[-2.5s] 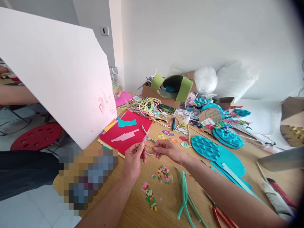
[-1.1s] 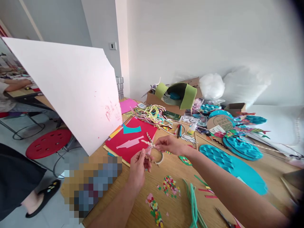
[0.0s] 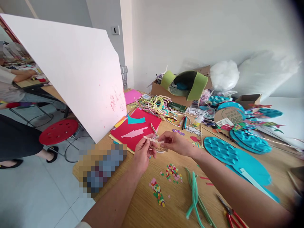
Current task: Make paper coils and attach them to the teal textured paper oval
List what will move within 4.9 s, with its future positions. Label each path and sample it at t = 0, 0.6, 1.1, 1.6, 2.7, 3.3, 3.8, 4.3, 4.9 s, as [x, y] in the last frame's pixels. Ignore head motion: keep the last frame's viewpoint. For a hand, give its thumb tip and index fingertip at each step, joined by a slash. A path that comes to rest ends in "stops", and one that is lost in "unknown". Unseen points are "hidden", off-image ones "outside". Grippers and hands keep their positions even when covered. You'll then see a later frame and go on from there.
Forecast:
cream-orange paper coil: [152, 141] [152, 139] [151, 138] [152, 140] [177, 161] [194, 169] [196, 172] [197, 171] [158, 147]
left hand: [152, 139]/[154, 136] [151, 138]/[152, 141] [149, 138]/[148, 140] [149, 137]/[147, 141] [177, 153]/[181, 156] [204, 171]/[200, 171] [196, 167]/[200, 167] [204, 176]/[203, 178] [161, 143]/[160, 143]
right hand: [159, 146]/[158, 143] [161, 142]/[157, 140] [159, 141]/[158, 141] [156, 143]/[161, 149] [181, 168]/[179, 175] [207, 172]/[195, 181] [200, 183]/[192, 186] [201, 184]/[192, 187] [159, 133]/[160, 135]

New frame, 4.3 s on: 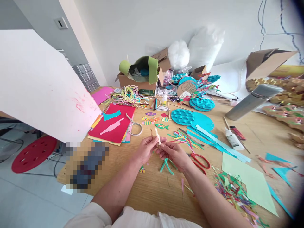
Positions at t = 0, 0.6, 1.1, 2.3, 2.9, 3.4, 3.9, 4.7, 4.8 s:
cream-orange paper coil: [158, 137] [129, 131] [128, 130] [159, 118] [158, 119] [158, 114] [159, 114] [157, 118] [157, 118]
pale green paper coil: [130, 118] [130, 119] [140, 116] [164, 117] [168, 118] [174, 112] [175, 114] [172, 116] [172, 115]
left hand: [160, 139]/[162, 140] [130, 127]/[131, 127] [130, 127]/[131, 127] [164, 117]/[162, 116] [162, 118]/[161, 117] [168, 118]/[165, 119] [170, 117]/[165, 121] [170, 125]/[162, 125] [170, 125]/[163, 125]
right hand: [159, 145]/[158, 150] [132, 120]/[134, 121] [137, 119]/[140, 122] [163, 120]/[164, 123] [167, 116]/[170, 122] [171, 113]/[171, 117] [169, 116]/[169, 123] [170, 121]/[172, 130] [169, 121]/[172, 130]

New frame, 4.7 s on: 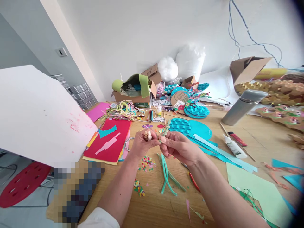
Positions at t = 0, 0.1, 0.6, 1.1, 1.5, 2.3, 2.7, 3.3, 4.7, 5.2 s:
cream-orange paper coil: [149, 135] [148, 135] [151, 135] [151, 134] [150, 134] [150, 133] [149, 131] [152, 128] [158, 128] [157, 131]
pale green paper coil: [164, 130] [164, 129] [171, 128] [170, 129] [168, 129] [168, 129] [164, 129] [161, 131] [168, 127] [167, 125]
left hand: [161, 141]/[155, 141] [162, 141]/[155, 141] [151, 128]/[156, 128] [154, 127]/[156, 127] [150, 127]/[153, 127] [151, 125]/[153, 127] [153, 127]/[156, 126] [155, 128]/[157, 124] [159, 129]/[158, 135] [160, 132]/[158, 132]
right hand: [160, 139]/[164, 147] [159, 139]/[164, 146] [162, 134]/[165, 140] [159, 135]/[161, 140] [159, 136]/[162, 142] [162, 135]/[162, 137] [158, 135]/[159, 140] [157, 137]/[158, 141] [158, 132]/[160, 137] [159, 129]/[160, 134]

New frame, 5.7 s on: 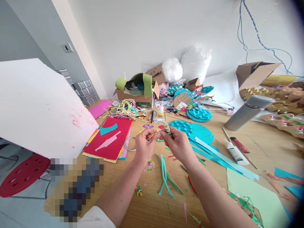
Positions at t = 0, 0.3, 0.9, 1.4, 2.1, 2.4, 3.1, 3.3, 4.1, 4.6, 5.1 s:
cream-orange paper coil: [155, 134] [154, 130] [156, 131] [160, 132] [161, 132] [161, 132] [156, 132] [154, 137] [164, 146] stops
pale green paper coil: [167, 129] [169, 128] [173, 130] [173, 128] [178, 127] [179, 126] [177, 124] [169, 136] [170, 128] [178, 124] [173, 127]
left hand: [161, 133]/[159, 133] [158, 130]/[155, 130] [158, 131]/[158, 134] [163, 133]/[163, 136] [165, 134]/[164, 138] [166, 135]/[165, 138] [158, 130]/[162, 133] [151, 130]/[155, 130] [154, 126]/[159, 127] [164, 134]/[162, 133] [165, 135]/[164, 136]
right hand: [161, 132]/[161, 137] [164, 131]/[160, 135] [163, 128]/[166, 137] [163, 129]/[167, 138] [165, 128]/[168, 134] [167, 127]/[168, 133] [167, 125]/[169, 132] [164, 138]/[170, 144] [159, 132]/[160, 136] [167, 125]/[166, 128] [162, 129]/[164, 135]

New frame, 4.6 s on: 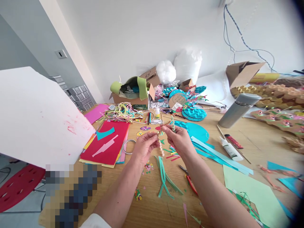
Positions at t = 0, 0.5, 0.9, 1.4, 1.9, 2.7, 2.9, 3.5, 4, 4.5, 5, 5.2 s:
pale green paper coil: [173, 125] [168, 128] [169, 128] [166, 131] [165, 132] [165, 132] [165, 132] [167, 129] [166, 131] [168, 133] [168, 130] [171, 128]
left hand: [160, 136]/[158, 134] [161, 136]/[160, 137] [163, 138]/[162, 139] [163, 137]/[162, 138] [160, 135]/[161, 139] [159, 136]/[160, 138] [158, 134]/[160, 140] [161, 136]/[160, 135] [161, 137]/[154, 136] [164, 138]/[156, 138] [162, 137]/[159, 135] [163, 137]/[161, 135]
right hand: [162, 126]/[161, 129] [157, 131]/[159, 136] [158, 131]/[161, 136] [155, 133]/[161, 139] [155, 132]/[159, 139] [154, 132]/[158, 137] [154, 132]/[158, 137] [156, 131]/[158, 135] [156, 135]/[157, 138] [158, 137]/[159, 141] [158, 135]/[159, 137] [159, 133]/[159, 135]

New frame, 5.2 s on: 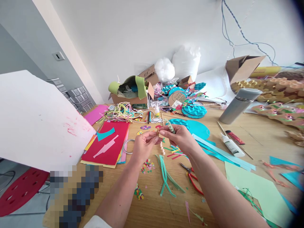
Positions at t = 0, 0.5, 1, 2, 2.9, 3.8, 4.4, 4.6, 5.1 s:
cream-orange paper coil: [162, 148] [162, 149] [162, 149] [162, 149] [146, 134] [161, 147] stops
pale green paper coil: [170, 127] [169, 128] [167, 131] [165, 127] [156, 135] [164, 130] [174, 125] [166, 131] [167, 129]
left hand: [162, 136]/[161, 134] [162, 137]/[162, 136] [162, 137]/[161, 137] [162, 137]/[160, 139] [144, 128]/[141, 130] [158, 134]/[153, 130] [160, 136]/[158, 135] [160, 136]/[159, 134] [161, 137]/[160, 137]
right hand: [158, 132]/[159, 134] [157, 134]/[158, 134] [155, 135]/[157, 139] [157, 132]/[160, 134] [146, 138]/[153, 143] [155, 131]/[155, 135] [163, 124]/[163, 126] [155, 132]/[156, 136] [156, 131]/[161, 138]

